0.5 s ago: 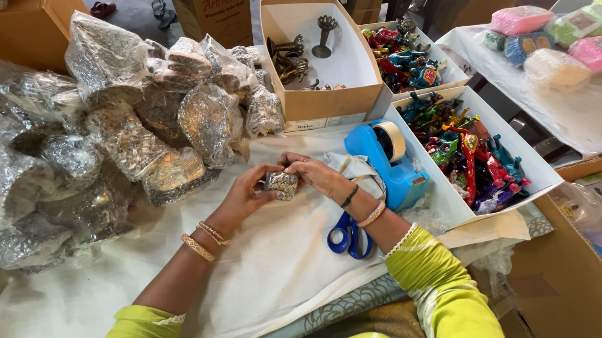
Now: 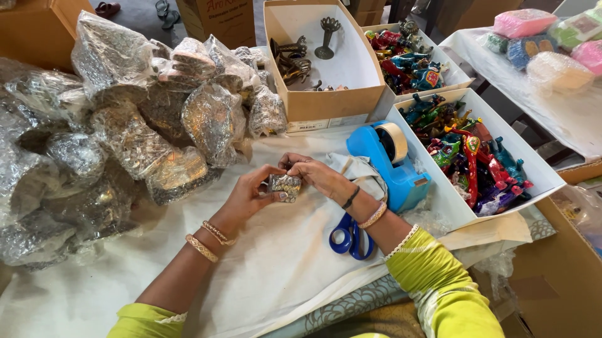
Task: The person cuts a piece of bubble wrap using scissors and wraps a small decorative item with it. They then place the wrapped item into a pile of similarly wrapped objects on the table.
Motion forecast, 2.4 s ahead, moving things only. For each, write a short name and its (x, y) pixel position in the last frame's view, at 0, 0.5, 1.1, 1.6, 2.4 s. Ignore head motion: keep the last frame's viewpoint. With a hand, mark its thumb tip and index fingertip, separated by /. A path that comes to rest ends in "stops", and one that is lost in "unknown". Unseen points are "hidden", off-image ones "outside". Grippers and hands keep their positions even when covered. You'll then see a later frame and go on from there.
small bubble-wrapped ornament: (284, 187) (283, 185) (273, 174) (272, 176) (251, 83)
left hand: (284, 198)/(284, 176) (285, 197)/(282, 174) (276, 186)/(266, 159) (272, 182)/(267, 164) (262, 100)/(255, 80)
right hand: (290, 172)/(282, 169) (292, 169)/(284, 166) (281, 179)/(275, 165) (280, 178)/(277, 170) (286, 158)/(280, 159)

